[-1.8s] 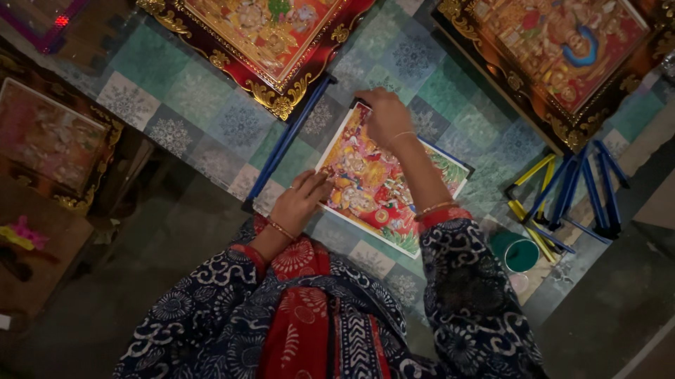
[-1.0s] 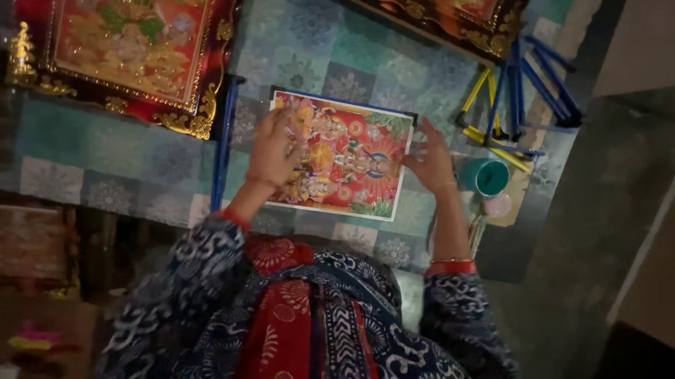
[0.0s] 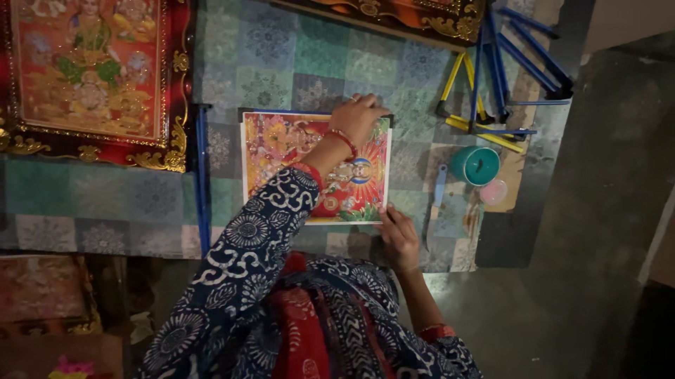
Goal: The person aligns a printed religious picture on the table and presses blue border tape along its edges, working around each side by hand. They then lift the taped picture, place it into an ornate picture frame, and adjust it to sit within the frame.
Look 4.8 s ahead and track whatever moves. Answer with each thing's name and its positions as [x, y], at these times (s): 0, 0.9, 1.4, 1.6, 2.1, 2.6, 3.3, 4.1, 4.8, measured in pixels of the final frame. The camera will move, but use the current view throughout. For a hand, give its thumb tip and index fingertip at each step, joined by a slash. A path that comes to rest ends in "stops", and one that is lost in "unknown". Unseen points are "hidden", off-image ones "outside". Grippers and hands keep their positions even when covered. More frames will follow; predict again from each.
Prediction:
printed religious picture: [316, 168] [309, 176] [305, 168] [295, 174] [295, 174] [295, 174] [295, 174] [306, 168] [312, 160]
short plain blue border strip: hidden hidden hidden hidden hidden hidden [297, 153] [402, 170] [395, 160]
short blue border strip with black corner: hidden hidden hidden [209, 185] [225, 206] [219, 186] [203, 178] [198, 199] [198, 199]
long blue border strip with black corner: [202, 179] [202, 179] [195, 180] [204, 183] [246, 172] [232, 178] [224, 178] [219, 181] [219, 181]
left hand: [374, 123]/[388, 113] [246, 206]/[239, 188] [190, 229]/[160, 215] [192, 233]/[175, 226] [212, 225]/[221, 219] [219, 198]/[220, 189] [203, 200]/[209, 188] [305, 206]/[292, 161] [334, 178]/[335, 111]
right hand: [378, 224]/[382, 209] [376, 224]/[383, 210] [362, 219]/[371, 206] [263, 236]/[264, 224] [215, 200]/[220, 197] [225, 209]/[224, 196] [313, 189]/[309, 175] [411, 202]/[413, 190] [398, 195]/[403, 180]

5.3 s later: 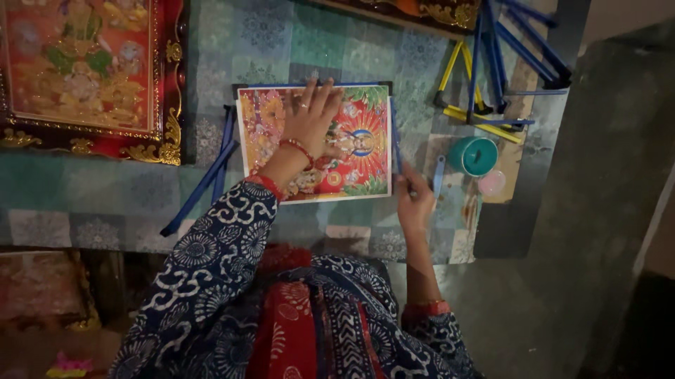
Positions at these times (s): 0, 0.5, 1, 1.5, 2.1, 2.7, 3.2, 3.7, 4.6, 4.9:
printed religious picture: [315, 144] [318, 141] [320, 139] [319, 136] [318, 136] [320, 132] [319, 131] [320, 131] [319, 128] [308, 132]
short plain blue border strip: [398, 147] [407, 148] [417, 148] [417, 148] [400, 146] [409, 143] [403, 133] [397, 131] [396, 134] [385, 144]
left hand: [340, 158]/[339, 90] [341, 130]/[325, 82] [339, 109]/[328, 71] [336, 111]/[332, 74] [383, 78]/[386, 56] [395, 60]/[391, 55] [395, 58]/[387, 55] [395, 57]/[386, 56] [394, 55]/[386, 51] [381, 62]/[375, 51]
right hand: [401, 178]/[407, 164] [403, 96]/[410, 86] [394, 81]/[396, 73] [412, 78]/[413, 70] [399, 120]/[405, 107] [407, 112]/[406, 96] [399, 104]/[407, 97] [398, 96]/[405, 92] [401, 99]/[404, 89] [389, 111]/[389, 104]

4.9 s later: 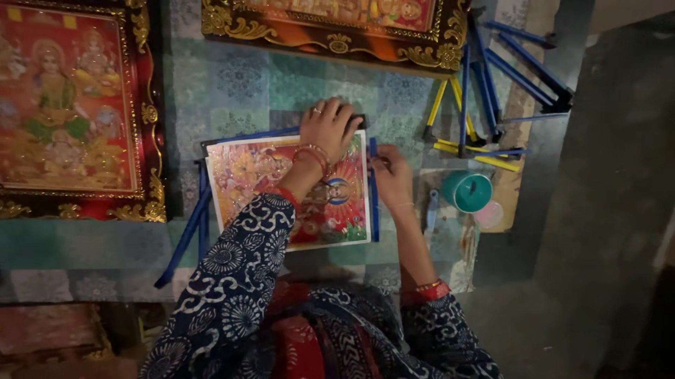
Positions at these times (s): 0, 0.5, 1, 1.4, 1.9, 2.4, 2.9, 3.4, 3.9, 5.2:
printed religious picture: [290, 192] [280, 202] [281, 205] [281, 209] [277, 203] [274, 203] [272, 202] [274, 203] [272, 204] [277, 207]
blue border strip with two black corners: [284, 132] [275, 141] [277, 143] [280, 148] [269, 143] [266, 143] [264, 143] [267, 143] [267, 144] [272, 147]
short plain blue border strip: [374, 189] [381, 200] [381, 193] [385, 213] [387, 243] [390, 262] [388, 263] [382, 259] [386, 242] [367, 204]
left hand: [360, 119]/[353, 108] [351, 132]/[345, 124] [348, 149]/[344, 145] [350, 159]/[341, 155] [335, 149]/[330, 141] [331, 147]/[326, 141] [329, 150]/[324, 141] [344, 165]/[327, 140] [334, 142]/[327, 140] [344, 145]/[335, 145]
right hand: [375, 159]/[374, 152] [362, 159]/[360, 156] [356, 172]/[355, 165] [381, 168]/[373, 167] [351, 237]/[363, 215] [347, 257]/[361, 227] [346, 254]/[361, 227] [345, 262]/[361, 233] [383, 210]/[376, 203] [363, 164]/[365, 156]

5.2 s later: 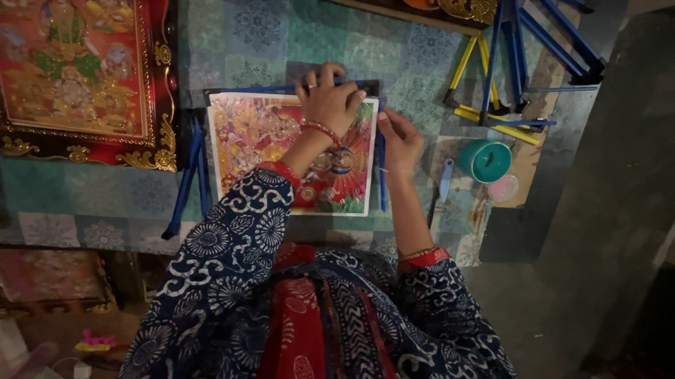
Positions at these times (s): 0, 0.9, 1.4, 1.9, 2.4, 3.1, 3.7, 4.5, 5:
left hand: [365, 92]/[355, 92] [367, 100]/[357, 100] [365, 103]/[357, 103] [364, 104]/[356, 102] [365, 102]/[356, 102] [362, 93]/[355, 91] [374, 90]/[380, 82] stops
right hand: [382, 116]/[384, 109] [380, 125]/[381, 121] [377, 131]/[380, 124] [381, 135]/[379, 124] [393, 129]/[386, 133] [366, 140]/[376, 126] [363, 139]/[375, 118] stops

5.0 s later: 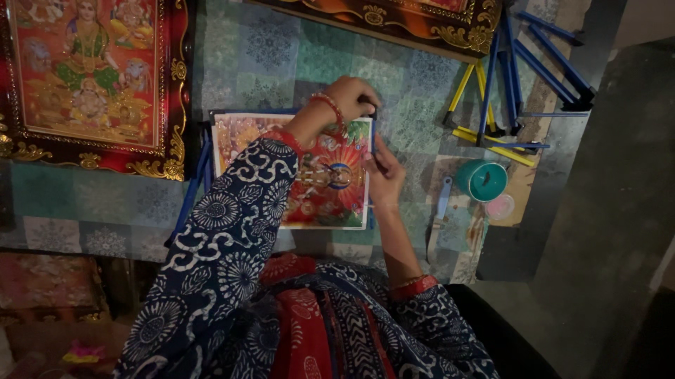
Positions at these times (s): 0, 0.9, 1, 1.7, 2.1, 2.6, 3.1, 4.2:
printed religious picture: [291, 172] [293, 177] [293, 178] [294, 181] [295, 181] [295, 187] [290, 194] [287, 199]
blue border strip with two black corners: [291, 111] [288, 119] [288, 119] [285, 125] [286, 127] [282, 131] [281, 137] [284, 145]
short plain blue border strip: [372, 173] [374, 172] [373, 172] [373, 172] [374, 173] [373, 177] [368, 186] [366, 189]
left hand: [379, 110]/[386, 103] [376, 106]/[381, 101] [376, 104]/[381, 100] [374, 115]/[377, 108] [372, 115]/[369, 113] [325, 124]/[331, 103] [243, 221]/[219, 201] [347, 248]/[366, 238]
right hand: [366, 154]/[377, 134] [365, 154]/[373, 133] [364, 154]/[373, 132] [364, 153]/[372, 132] [367, 155]/[374, 135] [366, 156]/[372, 140] [366, 166]/[367, 151] [368, 249]/[372, 231]

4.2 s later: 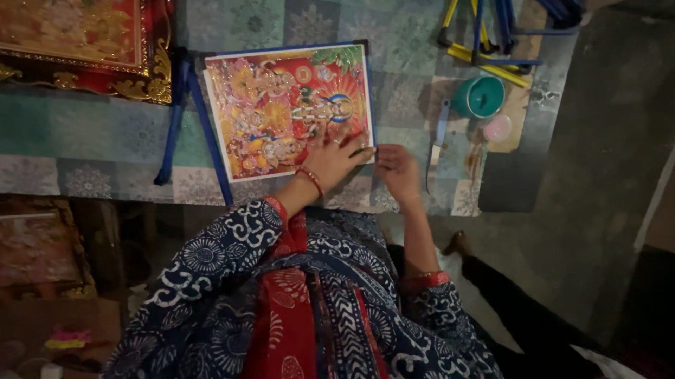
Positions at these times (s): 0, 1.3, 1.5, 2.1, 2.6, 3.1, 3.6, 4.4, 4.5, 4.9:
printed religious picture: [289, 112] [288, 107] [289, 103] [289, 96] [287, 98] [282, 92] [286, 81] [340, 81] stops
blue border strip with two black corners: [285, 48] [291, 44] [290, 40] [277, 33] [274, 31] [269, 28] [268, 16] [322, 17] stops
short plain blue border strip: [370, 100] [370, 115] [372, 108] [373, 87] [369, 84] [365, 78] [365, 59] [404, 65] [407, 66] [411, 72]
short blue border strip with black corner: [173, 126] [173, 126] [173, 126] [173, 126] [173, 126] [173, 126] [173, 126] [173, 126] [173, 126] [188, 133]
left hand: [354, 160]/[373, 148] [338, 128]/[341, 58] [343, 70]/[331, 19] [337, 79]/[326, 24] [320, 56]/[307, 20] [329, 77]/[323, 30] [301, 85]/[307, 50] [251, 106]/[233, 79] [223, 107]/[202, 86] [186, 129]/[168, 117]
right hand: [375, 166]/[378, 146] [355, 181]/[365, 166] [361, 171]/[375, 156] [374, 150]/[379, 138] [372, 151]/[382, 138] [367, 145]/[374, 138] [379, 125]/[383, 116] [416, 121]/[409, 119] [419, 122]/[412, 119] [416, 126]/[417, 120]

